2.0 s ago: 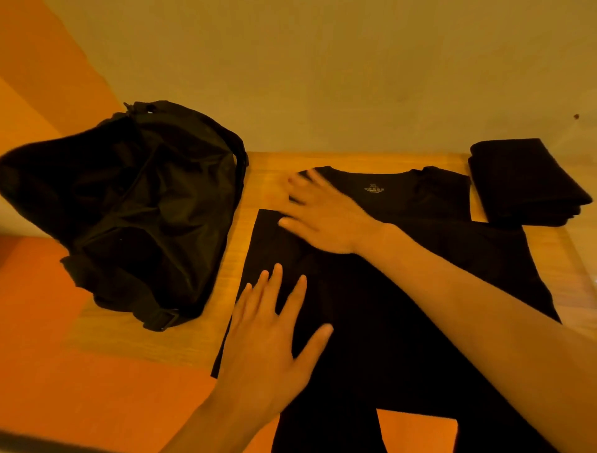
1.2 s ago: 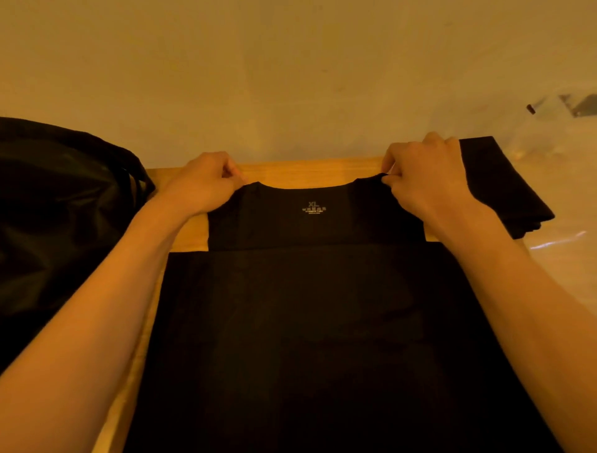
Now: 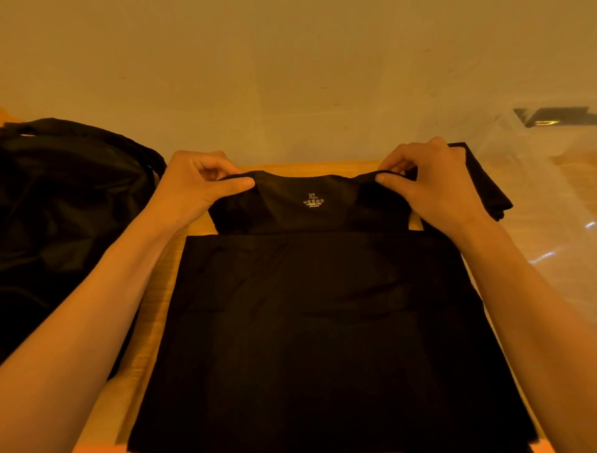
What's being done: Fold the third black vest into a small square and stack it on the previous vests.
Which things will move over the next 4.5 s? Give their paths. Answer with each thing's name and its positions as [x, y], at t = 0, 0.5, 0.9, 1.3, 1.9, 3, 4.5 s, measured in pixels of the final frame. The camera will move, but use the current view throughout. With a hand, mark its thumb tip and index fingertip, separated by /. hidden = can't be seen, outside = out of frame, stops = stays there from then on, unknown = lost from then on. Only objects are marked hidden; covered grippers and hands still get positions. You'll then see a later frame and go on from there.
black sleeveless vest: [326, 313] [330, 340] [330, 339] [329, 342] [330, 351] stops
left hand: [253, 179]/[251, 178] [249, 291]/[258, 269] [235, 309]/[246, 296] [215, 282]/[222, 249] [259, 327]/[259, 265] [264, 343]/[231, 269] [420, 292]/[437, 256]
right hand: [373, 171]/[376, 168] [409, 267]/[401, 255] [414, 300]/[408, 289] [403, 298]/[403, 286] [386, 319]/[391, 253] [395, 333]/[415, 276] [400, 403]/[420, 335]

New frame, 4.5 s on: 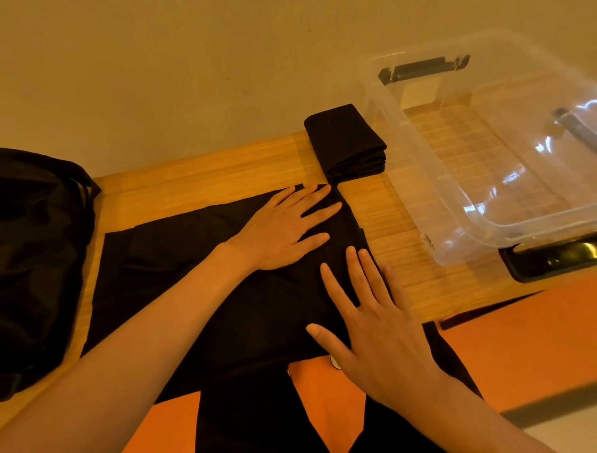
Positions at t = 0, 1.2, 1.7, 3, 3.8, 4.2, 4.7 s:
black sleeveless vest: [238, 294] [238, 294] [238, 294] [238, 294] [238, 294] [240, 308] [244, 329]
left hand: [327, 233]/[339, 201] [159, 309]/[131, 265] [174, 350]/[138, 309] [184, 333]/[161, 278] [168, 399]/[157, 336] unknown
right hand: [311, 320]/[329, 267] [285, 268]/[301, 222] [150, 245]/[148, 213] [290, 221]/[299, 188] [329, 351]/[311, 281] unknown

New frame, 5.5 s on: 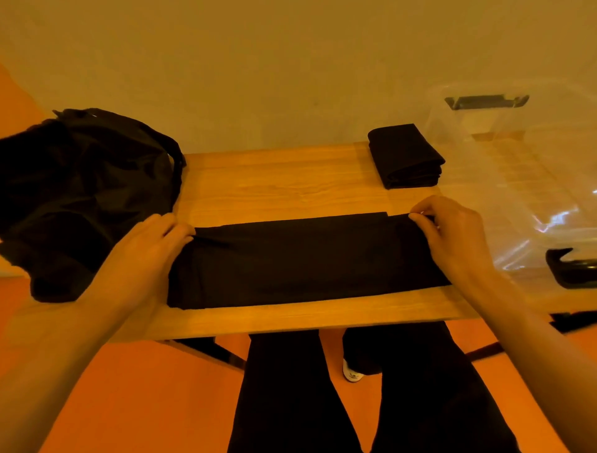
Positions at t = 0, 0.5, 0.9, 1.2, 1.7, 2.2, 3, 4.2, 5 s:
black sleeveless vest: [308, 260] [309, 254] [308, 251] [311, 252] [311, 252] [311, 252] [312, 252] [327, 236] [324, 221]
left hand: [175, 248]/[187, 235] [193, 224]/[195, 218] [195, 221]/[194, 221] [199, 223]/[204, 203] [238, 262]/[219, 222] [260, 257]/[228, 216] [280, 249]/[240, 217] [341, 196]/[317, 163] [340, 178]/[337, 147]
right hand: [413, 214]/[413, 214] [414, 207]/[415, 207] [408, 204]/[411, 202] [400, 205]/[411, 194] [389, 230]/[399, 199] [382, 242]/[382, 208] [369, 265]/[353, 222] [334, 304]/[320, 251] [292, 281]/[286, 234]

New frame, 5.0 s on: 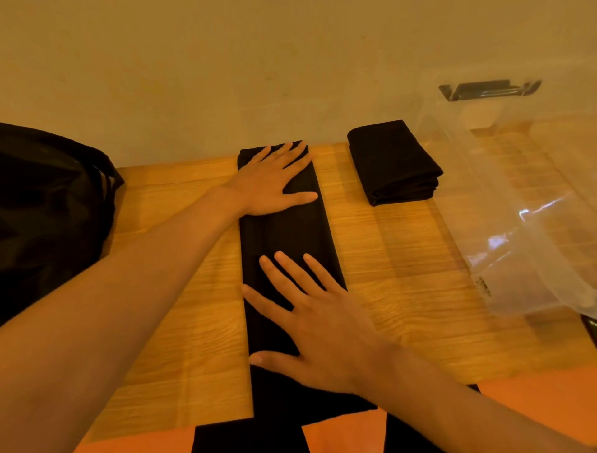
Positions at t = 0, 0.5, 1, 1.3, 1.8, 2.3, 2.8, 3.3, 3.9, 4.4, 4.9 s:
black sleeveless vest: [294, 262] [292, 259] [292, 259] [296, 266] [296, 256] [297, 254] [297, 251] [296, 249] [296, 257] stops
left hand: [315, 194]/[310, 151] [248, 122]/[239, 102] [264, 173]/[268, 145] [234, 138]/[239, 135] [243, 146]/[249, 147] [243, 155]/[246, 150] [242, 152]/[240, 152] [239, 146]/[240, 138] [225, 125]/[230, 120] [264, 166]/[237, 140] [253, 190]/[231, 160]
right hand: [253, 352]/[245, 281] [253, 362]/[244, 286] [247, 349]/[238, 283] [306, 140]/[306, 136] [305, 133]/[309, 140] [303, 133]/[307, 134] [305, 134]/[308, 135] [305, 135]/[307, 136] [315, 133]/[318, 128] [287, 150]/[305, 129] [291, 159]/[301, 130]

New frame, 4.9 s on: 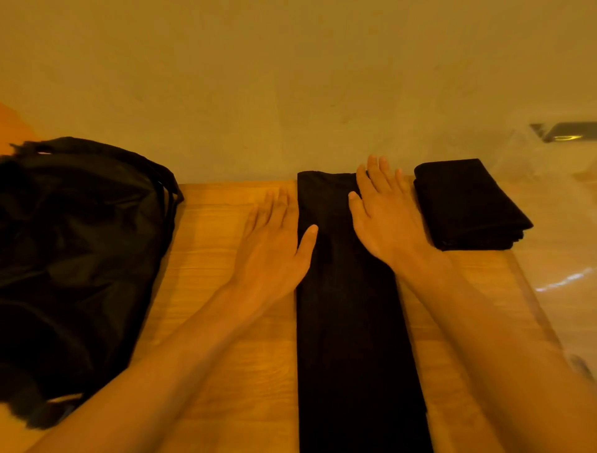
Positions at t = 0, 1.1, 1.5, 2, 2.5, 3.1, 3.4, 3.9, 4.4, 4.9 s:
black sleeveless vest: [351, 304] [351, 304] [347, 304] [346, 325] [346, 322] [347, 326] [343, 299] [343, 295] [344, 302] [345, 315]
left hand: [312, 223]/[291, 188] outside/[334, 434] outside/[324, 449] outside outside [326, 409]/[310, 376] [300, 311]/[301, 333] [308, 303]/[294, 291] [311, 332]/[288, 311] [296, 379]/[286, 364]
right hand: [353, 192]/[365, 162] outside/[388, 428] outside/[396, 435] outside/[402, 450] outside/[394, 442] [402, 389]/[395, 386] [378, 307]/[384, 322] [377, 304]/[389, 310] [382, 323]/[411, 361] [398, 369]/[413, 414]

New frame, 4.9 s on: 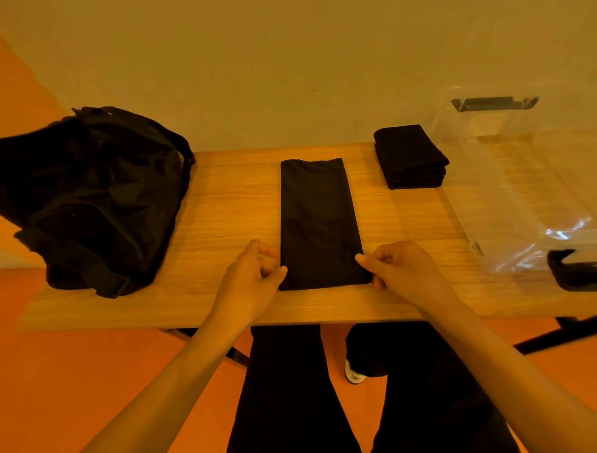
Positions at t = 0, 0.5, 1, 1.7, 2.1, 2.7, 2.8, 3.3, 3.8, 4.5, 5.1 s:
black sleeveless vest: [320, 224] [318, 224] [318, 221] [324, 241] [323, 240] [322, 234] [321, 234] [318, 223] [319, 239] stops
left hand: [286, 265]/[279, 255] [292, 254]/[285, 236] [327, 264]/[314, 220] [301, 161]/[289, 149] [301, 163]/[292, 167] [301, 169]/[298, 152] [302, 168]/[298, 150] [298, 162]/[292, 143] [292, 211]/[298, 194] [316, 211]/[314, 184] [324, 208]/[314, 173]
right hand: [355, 252]/[365, 278] [350, 259]/[360, 279] [318, 245]/[331, 212] [321, 159]/[342, 162] [338, 156]/[347, 164] [333, 166]/[346, 171] [335, 162]/[345, 168] [335, 159]/[342, 148] [351, 217]/[337, 205] [316, 205]/[317, 182] [321, 195]/[330, 168]

